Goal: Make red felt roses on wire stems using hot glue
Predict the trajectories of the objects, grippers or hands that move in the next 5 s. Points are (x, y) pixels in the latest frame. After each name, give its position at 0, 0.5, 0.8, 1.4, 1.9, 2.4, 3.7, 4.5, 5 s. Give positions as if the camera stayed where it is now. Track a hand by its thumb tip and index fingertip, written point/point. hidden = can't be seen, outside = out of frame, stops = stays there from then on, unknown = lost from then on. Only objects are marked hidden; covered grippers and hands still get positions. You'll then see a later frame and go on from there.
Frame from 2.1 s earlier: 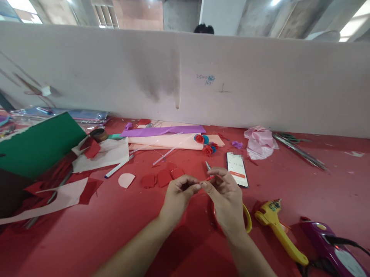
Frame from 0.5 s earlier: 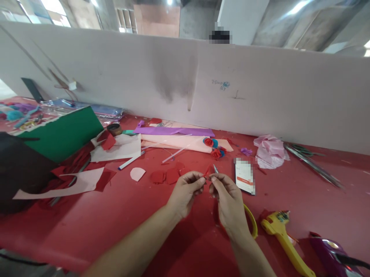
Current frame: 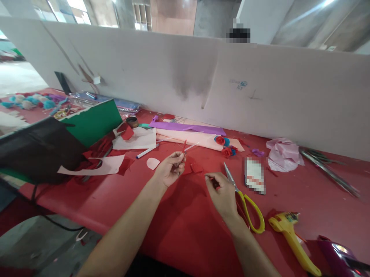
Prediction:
wire stem with red felt tip: (183, 155) (190, 162) (183, 158) (173, 159) (173, 166) (173, 167) (174, 170) (190, 163) (191, 160)
red felt petal: (197, 168) hidden hidden hidden (186, 162) (186, 162) (186, 160) (205, 163) (219, 164)
red felt petal: hidden hidden hidden hidden hidden hidden hidden (198, 165) (214, 162)
left hand: (184, 156)/(180, 156) (190, 161)/(187, 161) (185, 156)/(182, 157) (175, 151)/(172, 153) (177, 154)/(178, 155) (177, 154)/(178, 155) (179, 159)/(180, 159) (201, 160)/(196, 165) (206, 162)/(199, 164)
right hand: (208, 177)/(205, 177) (196, 173)/(192, 173) (189, 168)/(186, 170) (192, 163)/(190, 164) (191, 167)/(188, 169) (190, 166)/(188, 167) (189, 162)/(188, 164) (208, 163)/(209, 165) (225, 166)/(225, 168)

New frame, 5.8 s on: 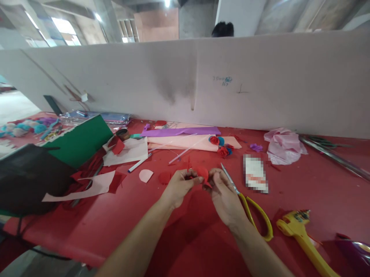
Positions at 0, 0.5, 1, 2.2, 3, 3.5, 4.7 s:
wire stem with red felt tip: (187, 172) (209, 178) stops
red felt petal: (202, 175) (223, 169) (219, 172) (219, 173) stops
left hand: (206, 178)/(200, 180) (210, 180)/(214, 184) (209, 180)/(206, 175) (209, 180)/(209, 180) stops
right hand: (215, 175)/(211, 176) (221, 171)/(223, 171) (218, 172)/(216, 174) (215, 178)/(214, 176) (213, 179)/(212, 175) (214, 179)/(212, 174) (209, 182)/(208, 176)

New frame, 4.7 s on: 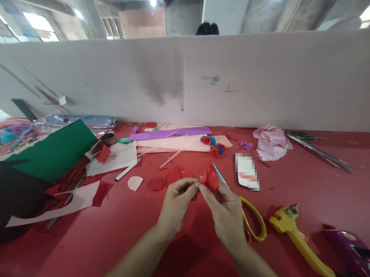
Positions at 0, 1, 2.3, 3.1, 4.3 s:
wire stem with red felt tip: (199, 183) (200, 183) (186, 207) (178, 193) hidden
red felt petal: (210, 180) (212, 180) (201, 198) (201, 197) (197, 197)
yellow hot glue gun: (290, 227) (290, 227) (282, 227) (298, 228) (215, 214)
red felt scrap: hidden hidden hidden (283, 209) (230, 213)
left hand: (200, 184)/(200, 185) (199, 185)/(202, 185) (196, 186)/(195, 184) (193, 192)/(202, 193) (195, 194)/(201, 192)
right hand: (201, 187)/(200, 180) (205, 185)/(204, 181) (267, 214)/(266, 204) (304, 238)/(313, 221) (222, 224)/(232, 249)

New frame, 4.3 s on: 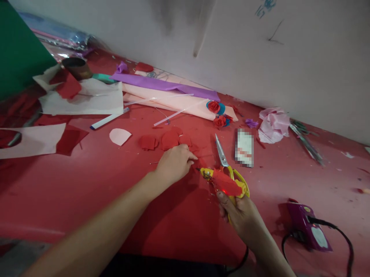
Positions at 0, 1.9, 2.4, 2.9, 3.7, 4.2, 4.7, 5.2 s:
yellow hot glue gun: (227, 186) (231, 184) (227, 185) (240, 185) (319, 161) (362, 181) (369, 183) outside
long translucent glue stick: (176, 114) (176, 114) (176, 114) (176, 114) (179, 112) hidden outside (291, 265)
red felt scrap: (227, 183) (233, 182) (228, 183) (240, 182) (264, 139) (240, 135) (238, 134) (236, 133)
left hand: (191, 161)/(197, 160) (191, 161)/(197, 159) (191, 161)/(197, 160) (190, 161)/(197, 160) (179, 113)/(176, 109) (238, 113)/(236, 111) (268, 201)/(313, 211) (257, 201)/(313, 213)
right hand: (216, 191)/(220, 212) (224, 188)/(229, 210) (219, 190)/(225, 213) (231, 189)/(235, 207) (244, 147)/(239, 143) (232, 154)/(227, 153) unknown

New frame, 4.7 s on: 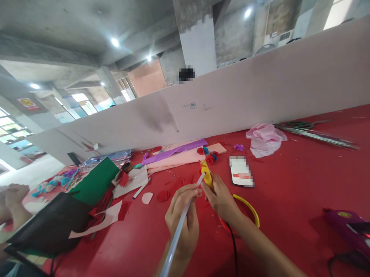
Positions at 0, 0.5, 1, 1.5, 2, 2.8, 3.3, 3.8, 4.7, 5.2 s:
long translucent glue stick: (182, 221) (196, 223) (185, 224) (175, 225) (165, 221) (175, 219) (174, 218) (206, 219) (256, 219) (274, 200)
left hand: (192, 198)/(199, 194) (196, 202)/(204, 196) (192, 205)/(197, 199) (189, 206)/(189, 201) (183, 209)/(179, 206) (188, 211)/(181, 209) (189, 208)/(184, 205) unknown

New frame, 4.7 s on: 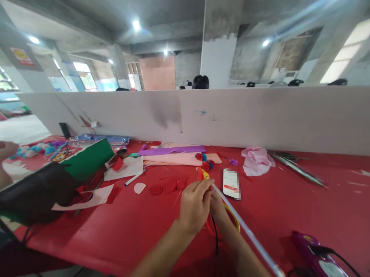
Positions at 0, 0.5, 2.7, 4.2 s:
yellow hot glue gun: (205, 177) (202, 183) (206, 178) (215, 208)
long translucent glue stick: (243, 225) (262, 211) (258, 199) (245, 215)
left hand: (205, 188)/(212, 181) (197, 168)/(200, 170) (108, 214)/(116, 210) (184, 216)/(191, 207)
right hand: (202, 186)/(200, 187) (197, 189)/(194, 185) (201, 189)/(199, 184) (209, 211)/(211, 223)

